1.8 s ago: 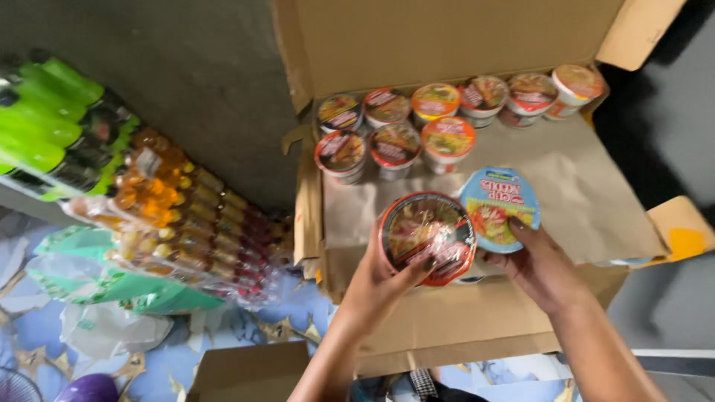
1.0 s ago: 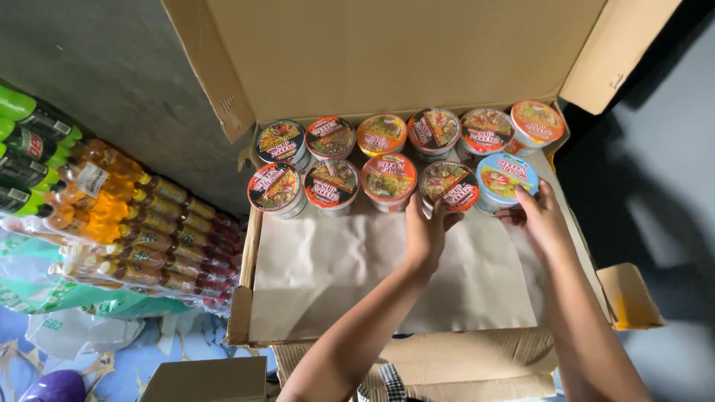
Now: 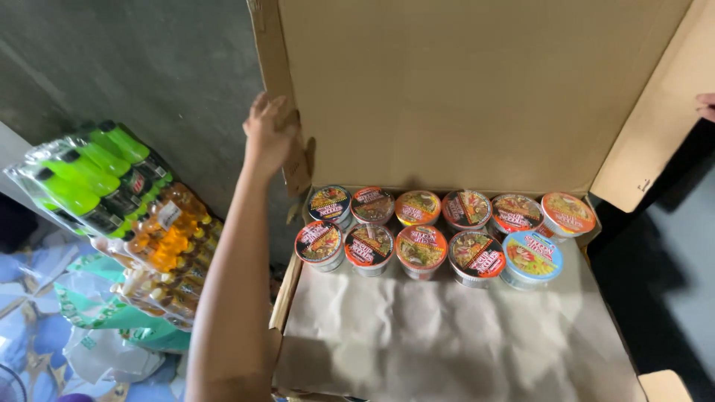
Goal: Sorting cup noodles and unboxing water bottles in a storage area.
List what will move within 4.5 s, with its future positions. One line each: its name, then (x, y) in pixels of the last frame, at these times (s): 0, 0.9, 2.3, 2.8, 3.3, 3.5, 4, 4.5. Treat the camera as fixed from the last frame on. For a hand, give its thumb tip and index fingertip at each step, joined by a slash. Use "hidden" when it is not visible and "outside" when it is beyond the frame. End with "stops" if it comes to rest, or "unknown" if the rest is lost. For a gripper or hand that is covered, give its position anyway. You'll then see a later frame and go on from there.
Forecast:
Nissin Cup Noodles carton: (447, 251) (463, 239) (454, 309) (452, 299) (461, 296) (461, 296) (460, 322) (454, 310)
left hand: (291, 129)/(280, 95) (218, 167)/(238, 162) (274, 303)/(280, 277) (278, 313)/(281, 290) (230, 337)/(248, 321) outside outside (265, 400)/(265, 386)

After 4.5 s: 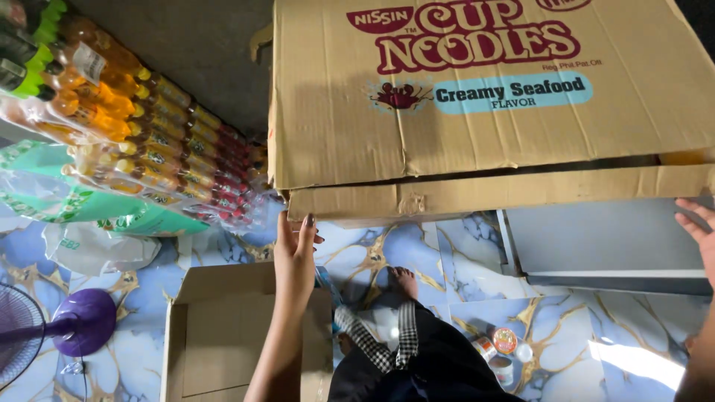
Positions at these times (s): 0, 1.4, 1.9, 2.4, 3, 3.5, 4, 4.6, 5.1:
Nissin Cup Noodles carton: (480, 112) (488, 69) (481, 39) (480, 52) (458, 71) (386, 120) (386, 120) hidden hidden
empty brown cardboard box: (235, 335) (235, 335) (235, 335) (235, 335) (235, 335) (235, 335) (235, 335) (228, 387) (219, 346)
left hand: (309, 223)/(303, 215) (344, 178)/(321, 161) (339, 140)/(302, 107) (326, 145)/(299, 109) (316, 190)/(258, 155) (257, 337)/(214, 351) outside (293, 394)/(302, 401) (264, 386)/outside
right hand: (699, 213)/(684, 214) (678, 145)/(705, 140) (639, 109)/(699, 75) (622, 128)/(683, 103) (632, 140)/(655, 126) (399, 203)/(391, 185) (324, 299)/(309, 289) (274, 289)/(258, 273) (271, 262)/(262, 261)

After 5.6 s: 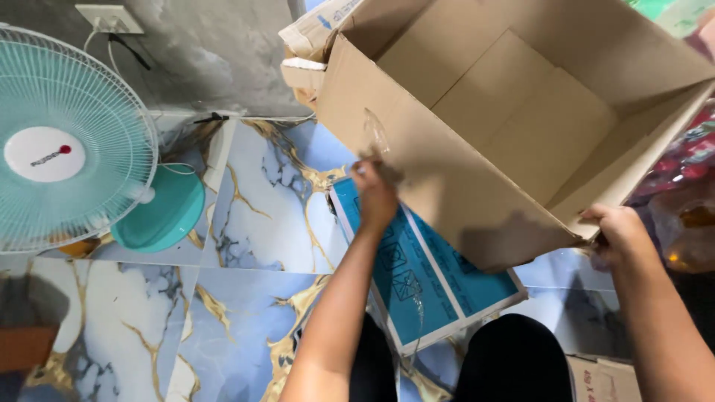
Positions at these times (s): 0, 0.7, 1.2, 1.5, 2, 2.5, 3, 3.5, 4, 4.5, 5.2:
empty brown cardboard box: (508, 123) (497, 113) (470, 108) (470, 109) (456, 116) stops
blue and white water bottle box: (425, 274) (418, 252) (382, 250) (379, 244) (356, 220) (340, 209) (340, 213) (345, 219) (348, 221) (355, 219) (339, 209)
left hand: (385, 184)/(373, 155) (336, 209)/(319, 203) (308, 251)/(274, 250) (319, 250)/(281, 264) (297, 206)/(262, 210) (282, 186)/(248, 185) (273, 178)/(239, 178) (271, 180)/(241, 183) (246, 177)/(243, 186) (260, 160)/(260, 165) (240, 241)/(238, 248)
right hand: (586, 210)/(584, 214) (576, 182)/(571, 180) (548, 149)/(550, 148) (524, 170)/(534, 151) (395, 198)/(408, 200) (374, 190)/(386, 184) (337, 132)/(347, 130) (328, 122)/(330, 130) (331, 124)/(341, 127) (423, 243)/(436, 242) (395, 150)/(413, 150)

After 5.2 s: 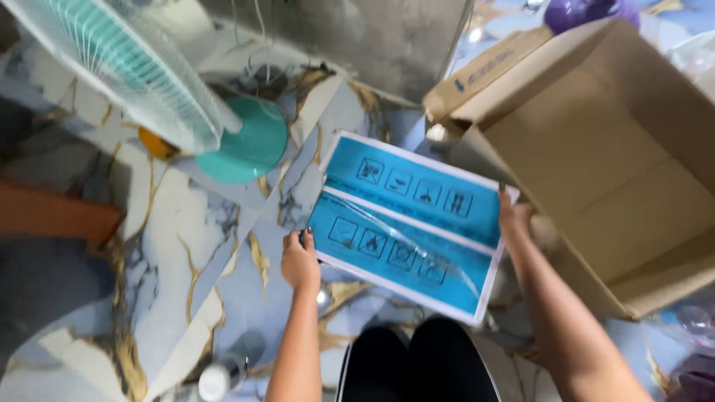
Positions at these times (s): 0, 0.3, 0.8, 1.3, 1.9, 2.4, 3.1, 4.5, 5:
blue and white water bottle box: (411, 226) (412, 231) (402, 223) (401, 226) (406, 240) stops
strip of clear packing tape: (408, 234) (408, 234) (408, 234) (410, 246) (401, 261) (419, 273) (394, 265) (369, 266) (385, 260)
left hand: (308, 230)/(302, 233) (313, 244)/(302, 252) (325, 229)/(305, 227) (315, 232)/(300, 239) (362, 304)/(347, 276) (401, 292)/(409, 290) (390, 271)/(395, 278) (325, 288)/(312, 285) (342, 248)/(317, 235)
right hand: (503, 192)/(520, 198) (495, 240)/(496, 245) (499, 292)/(499, 283) (493, 289)/(505, 290) (431, 299)/(441, 306) (403, 350)/(409, 350) (439, 288)/(445, 272) (402, 283)/(412, 257) (427, 290)/(429, 265)

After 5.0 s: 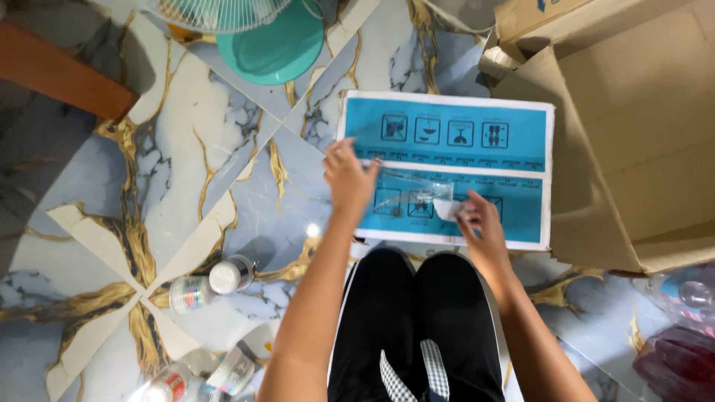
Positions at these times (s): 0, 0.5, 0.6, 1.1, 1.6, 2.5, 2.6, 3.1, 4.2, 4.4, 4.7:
strip of clear packing tape: (419, 188) (442, 196) (446, 197) (439, 195) (420, 192) (350, 178) (341, 179) (282, 168) (327, 177) stops
left hand: (381, 166)/(356, 147) (452, 197)/(435, 192) (461, 201)/(436, 188) (436, 196)/(430, 188) (415, 189)/(405, 186) (322, 166)/(314, 166) (311, 165)/(302, 166) (227, 162)/(218, 167) (324, 162)/(325, 147) (342, 154)/(336, 149) (339, 154)/(334, 154)
right hand: (462, 222)/(471, 197) (499, 229)/(518, 207) (503, 224)/(524, 201) (525, 201)/(555, 183) stops

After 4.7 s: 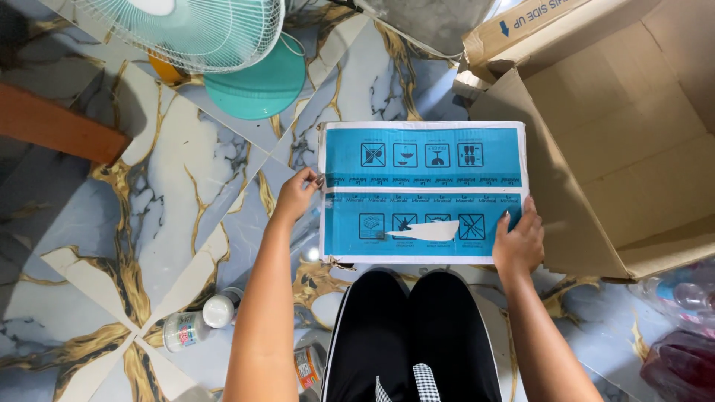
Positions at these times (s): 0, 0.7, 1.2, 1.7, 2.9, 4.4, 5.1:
strip of clear packing tape: (313, 201) (311, 217) (311, 216) (298, 234) (334, 187) (348, 179) (335, 185)
left hand: (320, 181)/(315, 181) (313, 202)/(312, 199) (317, 208)/(312, 211) (310, 211)/(311, 215) (330, 196)/(324, 186) (343, 165)/(334, 160) (325, 173)/(327, 181)
right hand: (505, 215)/(530, 198) (506, 214)/(530, 197) (502, 217)/(527, 195) (309, 194)/(297, 174) (351, 190)/(339, 183) (357, 179)/(354, 171) (350, 183)/(351, 181)

